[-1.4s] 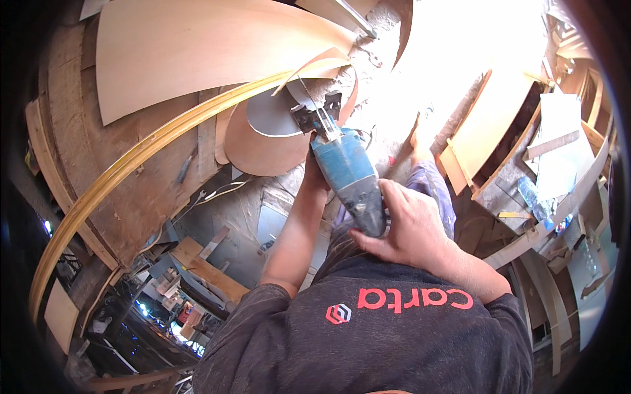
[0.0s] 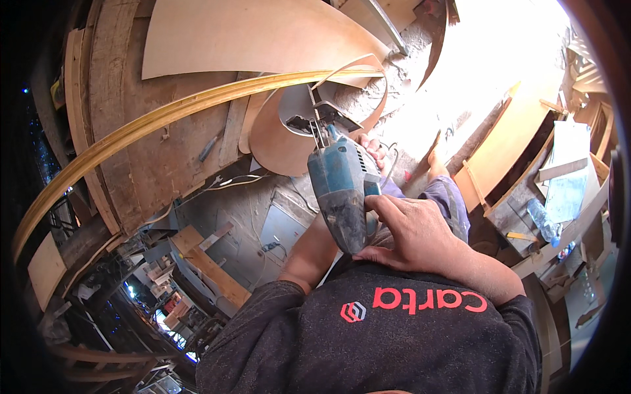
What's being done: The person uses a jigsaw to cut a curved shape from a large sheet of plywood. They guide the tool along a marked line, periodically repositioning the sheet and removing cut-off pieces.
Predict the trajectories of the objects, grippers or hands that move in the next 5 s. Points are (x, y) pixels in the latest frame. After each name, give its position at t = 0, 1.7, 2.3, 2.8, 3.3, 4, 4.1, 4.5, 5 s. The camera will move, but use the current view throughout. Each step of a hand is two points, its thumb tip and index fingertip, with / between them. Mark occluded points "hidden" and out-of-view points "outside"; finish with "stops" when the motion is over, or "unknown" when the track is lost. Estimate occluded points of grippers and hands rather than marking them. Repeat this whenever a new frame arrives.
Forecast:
blue corded jigsaw: (340, 182) (373, 174) (329, 196) (325, 207) (324, 209) (332, 204) (333, 205) (331, 205) (328, 198)
left hand: (348, 152)/(368, 145) (333, 139)/(357, 133) (333, 157)/(352, 148) (327, 167)/(355, 155) (328, 169)/(358, 154) (340, 159)/(367, 151) (340, 160)/(367, 151) (332, 169)/(366, 153) (335, 159)/(360, 149)
right hand: (361, 261)/(371, 208) (397, 236)/(398, 186) (371, 261)/(355, 219) (365, 266)/(346, 238) (361, 269)/(344, 242) (365, 267)/(348, 232) (367, 268)/(350, 232) (364, 267)/(348, 232) (358, 265)/(342, 222)

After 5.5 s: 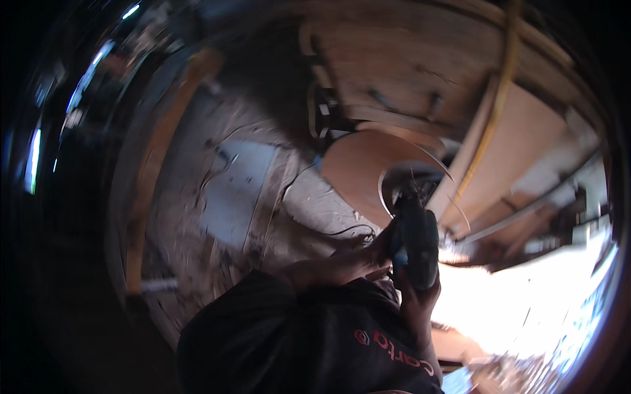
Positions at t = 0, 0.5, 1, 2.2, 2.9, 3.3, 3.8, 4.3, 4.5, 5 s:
blue corded jigsaw: (414, 234) (354, 226) (293, 175) (178, 145) (134, 148) (126, 164) (131, 171) stops
left hand: (411, 215)/(420, 222) (335, 217)/(359, 203) (258, 236)/(269, 238) (194, 245)/(201, 249) (148, 202)/(158, 207) (151, 209)/(155, 212) (149, 212)/(153, 219) (145, 208)/(150, 218) stops
right hand: (401, 272)/(417, 255) (360, 254)/(366, 233) (298, 175)/(302, 157) (174, 141)/(180, 135) (132, 144)/(133, 141) (125, 158)/(125, 161) (129, 165)/(129, 171) (134, 168)/(133, 175) stops

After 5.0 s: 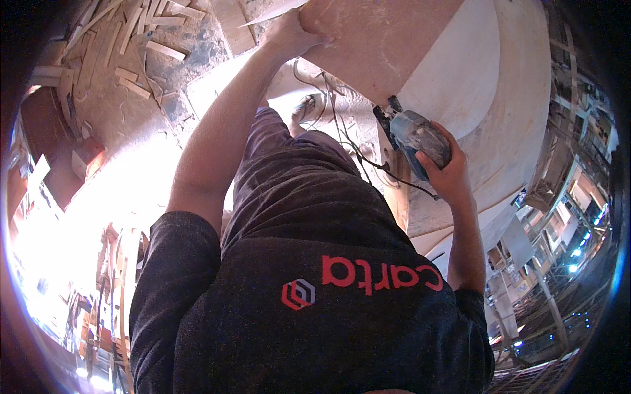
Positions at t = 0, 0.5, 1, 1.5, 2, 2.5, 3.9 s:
blue corded jigsaw: (416, 138) (417, 138) (416, 136) (415, 134) (412, 128) (412, 124) (409, 119)
left hand: (332, 43)/(304, 22) (336, 39)/(318, 16) (332, 41)/(309, 23) (333, 42)/(304, 22) stops
right hand: (419, 153)/(433, 123) (421, 155)/(433, 123) (421, 152)/(433, 121) (420, 150)/(431, 118) (418, 143)/(430, 112) (416, 139)/(428, 107) (413, 133)/(426, 103)

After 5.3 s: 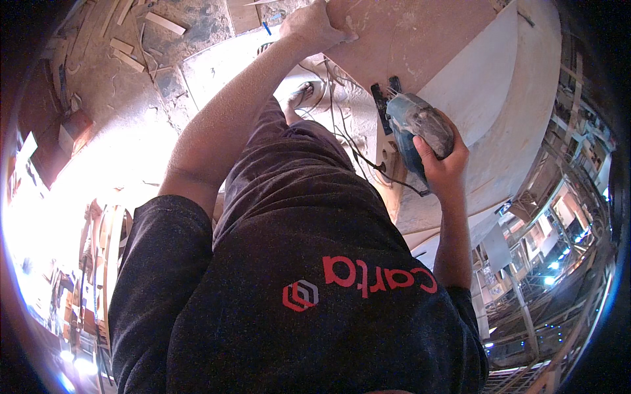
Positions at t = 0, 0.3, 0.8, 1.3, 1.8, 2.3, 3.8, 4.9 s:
left hand: (353, 29)/(320, 17) (354, 35)/(324, 17) (351, 38)/(327, 9) (351, 41)/(327, 10) (352, 40)/(329, 8) (356, 40)/(331, 10) (374, 35)/(345, 23) (374, 30)/(341, 22)

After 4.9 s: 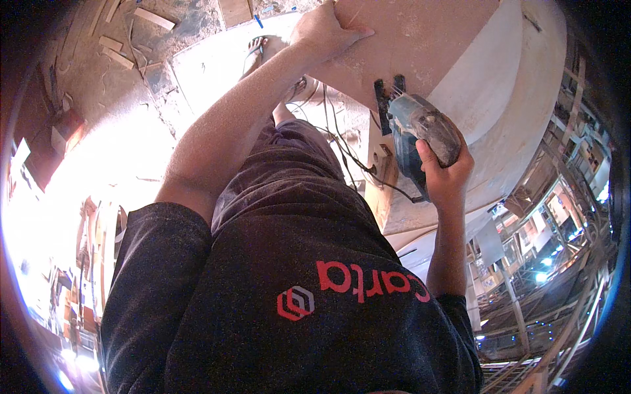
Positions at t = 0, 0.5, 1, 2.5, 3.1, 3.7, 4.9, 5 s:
blue corded jigsaw: (419, 130) (420, 128) (423, 126) (426, 121) (427, 114) (418, 113) (412, 156) (412, 155)
reddish-brown rectangular plywood sheet: (408, 35) (408, 34) (410, 33) (412, 31) (413, 25) (416, 5) (401, 61) (400, 60)
left hand: (369, 31)/(333, 21) (370, 31)/(335, 21) (372, 33)/(336, 22) (375, 39)/(337, 19) (376, 37)/(337, 16) (366, 37)/(334, 28) (366, 59)/(341, 55) (367, 58)/(339, 55)
right hand: (419, 142)/(436, 121) (422, 139)/(437, 119) (424, 135)/(440, 116) (428, 128)/(442, 111) (428, 121)/(445, 106) (422, 123)/(437, 105) (410, 167)/(429, 141) (411, 167)/(429, 141)

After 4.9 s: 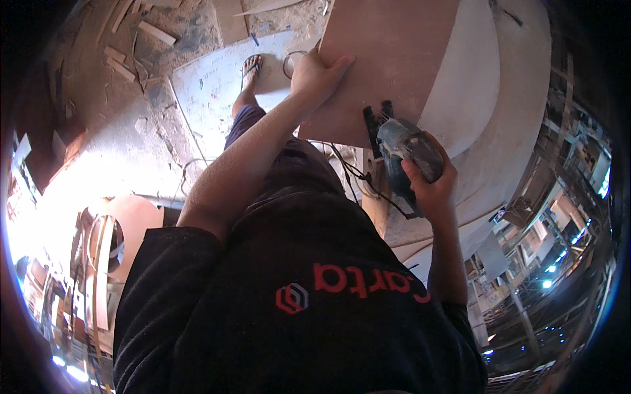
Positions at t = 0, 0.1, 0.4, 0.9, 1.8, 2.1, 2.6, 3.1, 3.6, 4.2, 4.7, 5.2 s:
blue corded jigsaw: (404, 153) (405, 151) (406, 152) (406, 149) (409, 144) (409, 141) (410, 138) (410, 133) (410, 130) (411, 127) (412, 123) (411, 118)
reddish-brown rectangular plywood sheet: (386, 62) (386, 61) (388, 60) (385, 60) (386, 56) (386, 56) (387, 54) (388, 50) (387, 50) (389, 49) stops
right hand: (404, 162)/(421, 137) (404, 162)/(421, 137) (408, 162)/(424, 136) (409, 159)/(425, 134) (412, 152)/(426, 130) (412, 149)/(425, 128) (413, 146)/(426, 124) (413, 142)/(426, 122) (412, 138)/(426, 118) (413, 133)/(427, 114) (414, 130)/(428, 110) (413, 122)/(427, 105)

